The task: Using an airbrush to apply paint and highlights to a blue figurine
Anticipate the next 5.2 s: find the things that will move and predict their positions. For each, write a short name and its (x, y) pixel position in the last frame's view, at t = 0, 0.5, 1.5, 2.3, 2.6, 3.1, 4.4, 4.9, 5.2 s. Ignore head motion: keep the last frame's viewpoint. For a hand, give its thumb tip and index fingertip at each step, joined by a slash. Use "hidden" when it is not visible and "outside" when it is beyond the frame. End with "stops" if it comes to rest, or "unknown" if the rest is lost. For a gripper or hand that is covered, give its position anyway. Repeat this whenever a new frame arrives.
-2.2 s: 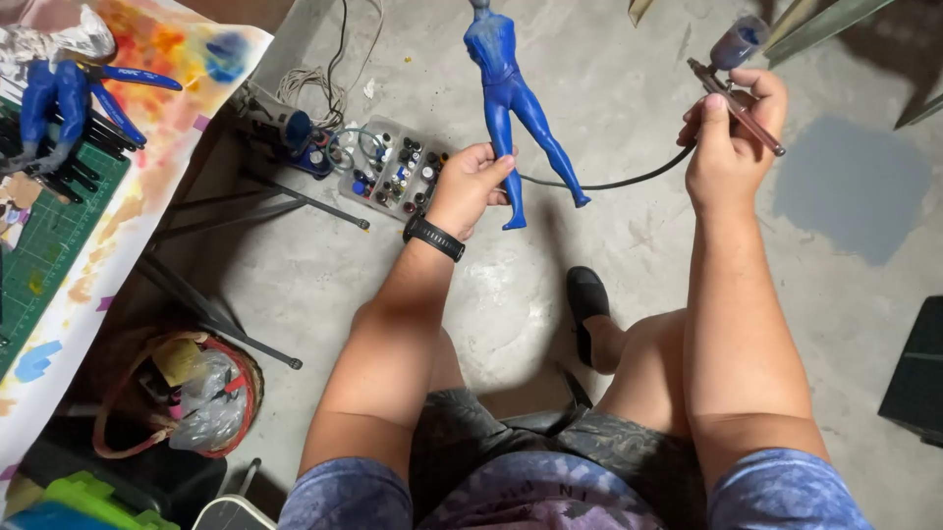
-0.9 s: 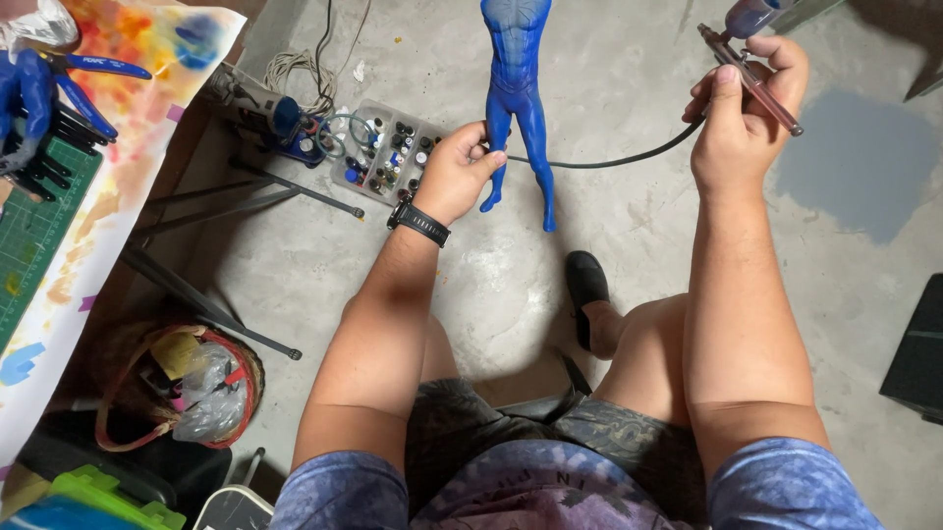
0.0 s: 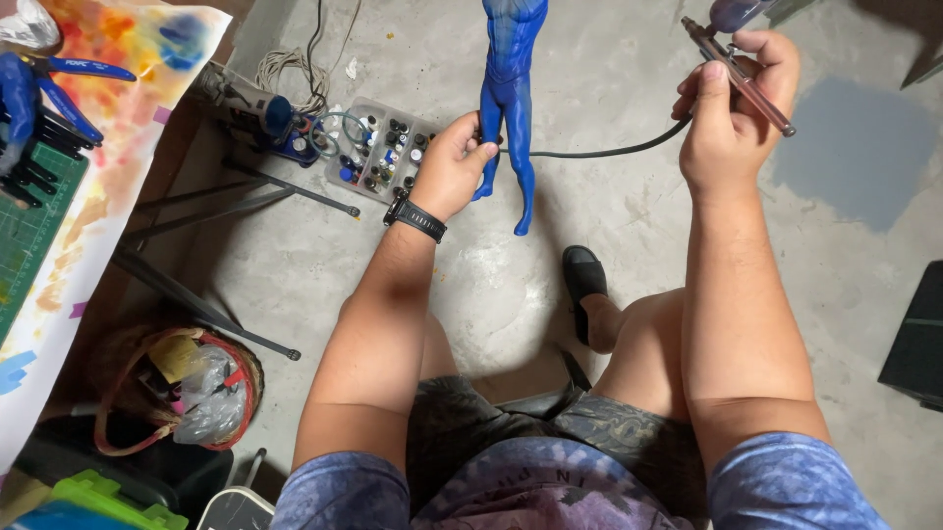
blue figurine: (507, 88) (511, 99) (515, 100) (521, 102) stops
airbrush with paint cup: (734, 71) (756, 72) (698, 93) (677, 96) (665, 103) (671, 98) (656, 107) (642, 114) (637, 117)
right hand: (716, 66)/(740, 44) (739, 66)/(762, 44) (677, 86)/(695, 66) (658, 90)/(678, 79) (644, 99)/(663, 86) (649, 93)/(670, 81) (635, 102)/(654, 91) (621, 113)/(640, 99) (615, 116)/(633, 102)

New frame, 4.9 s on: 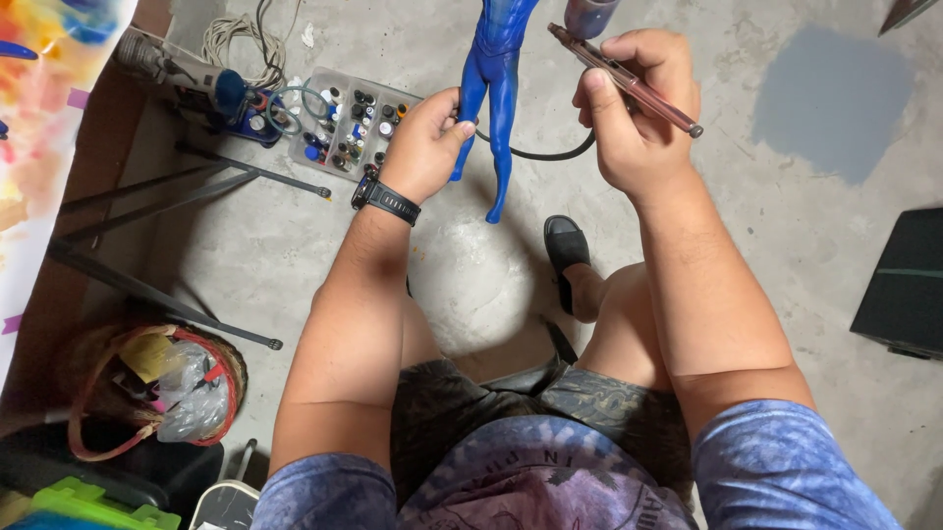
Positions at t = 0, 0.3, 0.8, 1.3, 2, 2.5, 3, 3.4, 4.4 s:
airbrush with paint cup: (619, 74) (614, 78) (639, 59) (635, 62) (616, 76) (606, 83) (625, 69) (616, 77) (660, 60)
left hand: (466, 126)/(481, 111) (466, 126)/(480, 111) (459, 119)/(467, 97) (461, 122)/(469, 97) (461, 121)/(468, 98) (461, 120)/(469, 96) (462, 122)/(469, 97) (461, 121)/(469, 98) (470, 130)/(481, 128)
right hand: (597, 73)/(616, 56) (589, 77)/(608, 61) (615, 54)/(632, 34) (616, 59)/(631, 45) (594, 76)/(610, 59) (583, 84)/(597, 68) (604, 68)/(620, 53) (591, 74)/(608, 61) (636, 50)/(651, 33)

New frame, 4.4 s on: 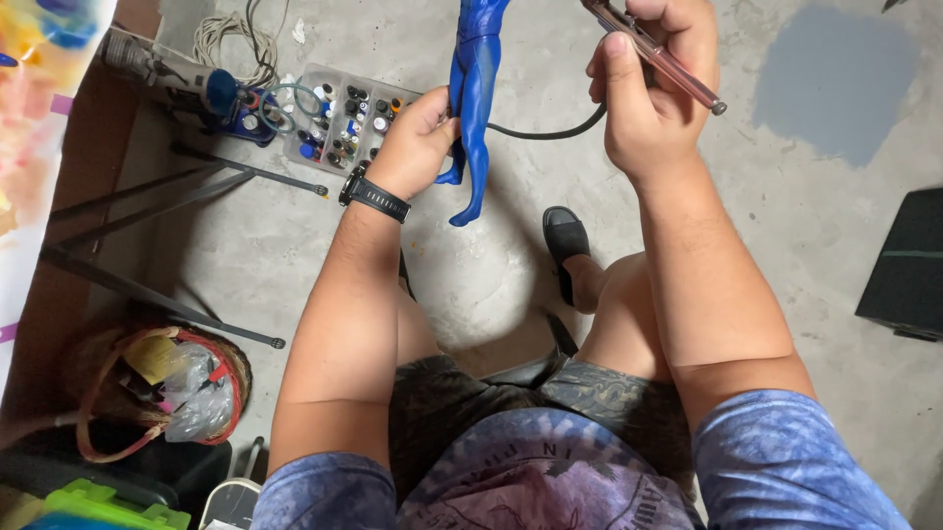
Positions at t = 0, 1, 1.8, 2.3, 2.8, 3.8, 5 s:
airbrush with paint cup: (647, 46) (637, 43) (610, 61) (598, 71) (621, 51) (601, 68) (635, 52)
right hand: (622, 36)/(637, 17) (613, 37)/(631, 23) (584, 59)/(602, 44) (572, 71)/(589, 55) (600, 45)/(618, 32) (574, 65)/(593, 48) (609, 44)/(627, 31)

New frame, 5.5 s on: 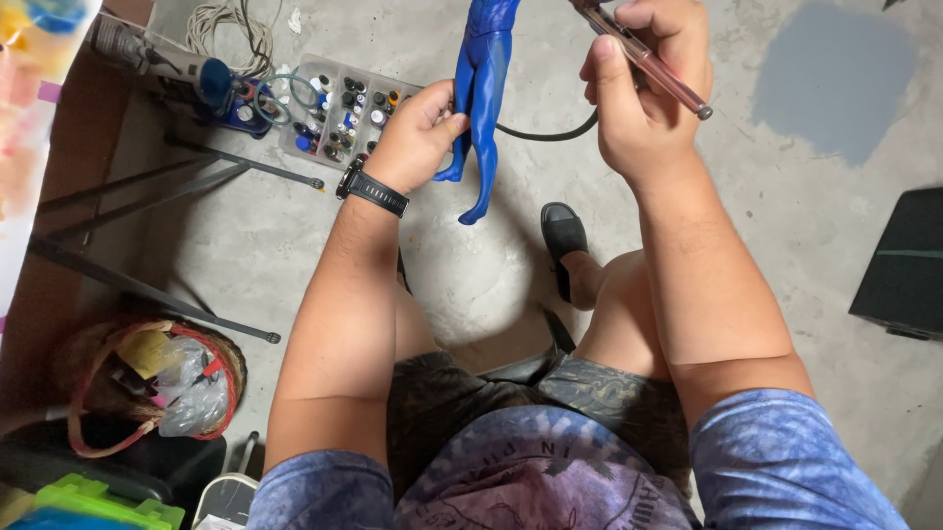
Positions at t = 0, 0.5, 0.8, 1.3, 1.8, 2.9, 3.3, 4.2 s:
airbrush with paint cup: (635, 47) (630, 49) (627, 50) (621, 54) (629, 51) (603, 66) (621, 53) (642, 51)
left hand: (461, 118)/(479, 102) (461, 119)/(479, 101) (461, 119)/(479, 101) (461, 119)/(480, 102) (464, 113)/(475, 106) (471, 117)/(474, 119) (471, 117)/(473, 120) (472, 128)/(486, 109)
right hand: (610, 40)/(630, 25) (605, 42)/(623, 28) (603, 43)/(619, 30) (596, 48)/(615, 35) (605, 46)/(621, 22) (573, 63)/(596, 47) (594, 46)/(611, 36) (618, 36)/(632, 19)

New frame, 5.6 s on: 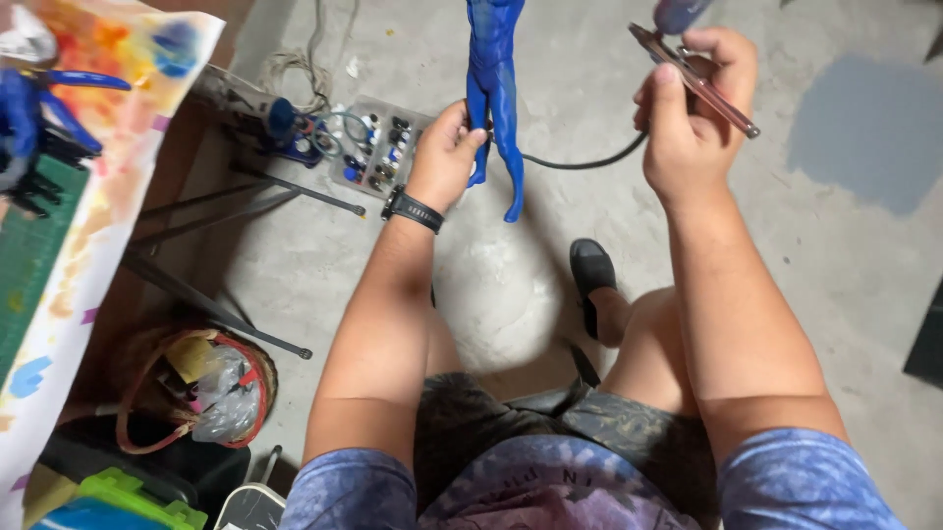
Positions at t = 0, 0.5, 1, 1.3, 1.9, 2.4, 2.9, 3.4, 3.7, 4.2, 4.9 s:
blue figurine: (492, 81) (412, 44) (381, 48) (381, 45) (498, 74) (513, 83) stops
airbrush with paint cup: (690, 74) (696, 64) (692, 65) (689, 66) (646, 104) (632, 117) (633, 116) (632, 117) (636, 113) (647, 106) (643, 106)
left hand: (479, 135)/(487, 111) (418, 111)/(423, 93) (400, 108)/(399, 89) (403, 108)/(402, 90) (486, 136)/(490, 112) (498, 138)/(502, 117) stops
right hand: (670, 66)/(691, 46) (685, 63)/(702, 41) (679, 63)/(695, 44) (676, 65)/(692, 45) (628, 96)/(641, 76) (613, 110)/(623, 95) (612, 111)/(626, 97) (612, 109)/(625, 95) (618, 106)/(632, 92) (629, 99)/(642, 78) (623, 96)/(636, 85)

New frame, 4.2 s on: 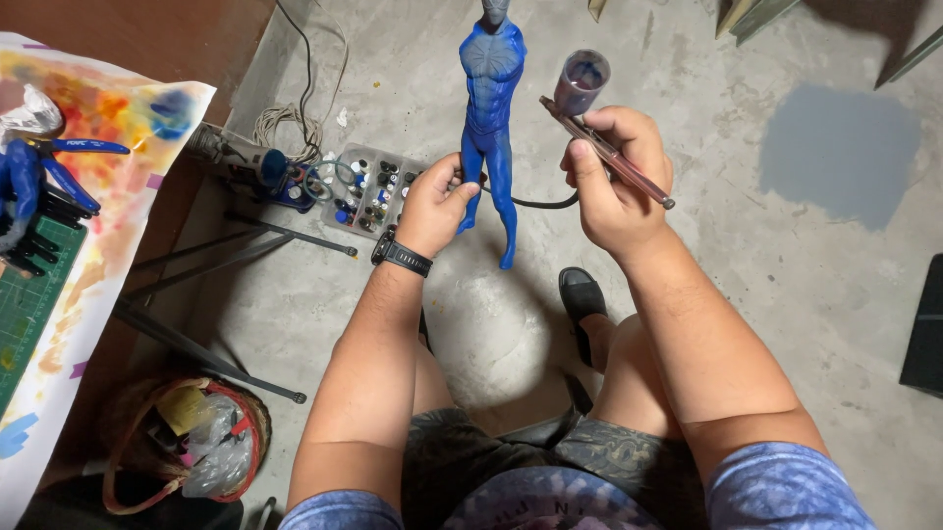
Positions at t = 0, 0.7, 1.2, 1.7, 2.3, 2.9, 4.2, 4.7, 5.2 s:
blue figurine: (488, 130) (490, 131) (491, 131) (491, 132) (487, 136) (490, 135) (420, 92) (478, 116) (492, 130)
airbrush with paint cup: (601, 146) (598, 146) (592, 148) (597, 142) (609, 138) (590, 152) (621, 132) (599, 140) (602, 129)
left hand: (476, 182)/(476, 160) (478, 184)/(479, 163) (474, 188)/(482, 173) (475, 187)/(481, 174) (472, 190)/(482, 181) (474, 190)/(485, 180) (436, 162)/(420, 145) (468, 175)/(452, 163) (481, 183)/(464, 169)
right hand: (585, 140)/(594, 122) (580, 139)/(590, 129) (571, 146)/(588, 134) (578, 140)/(592, 127) (588, 133)/(601, 114) (568, 150)/(584, 135) (601, 127)/(614, 108) (578, 134)/(590, 118) (580, 124)/(592, 108)

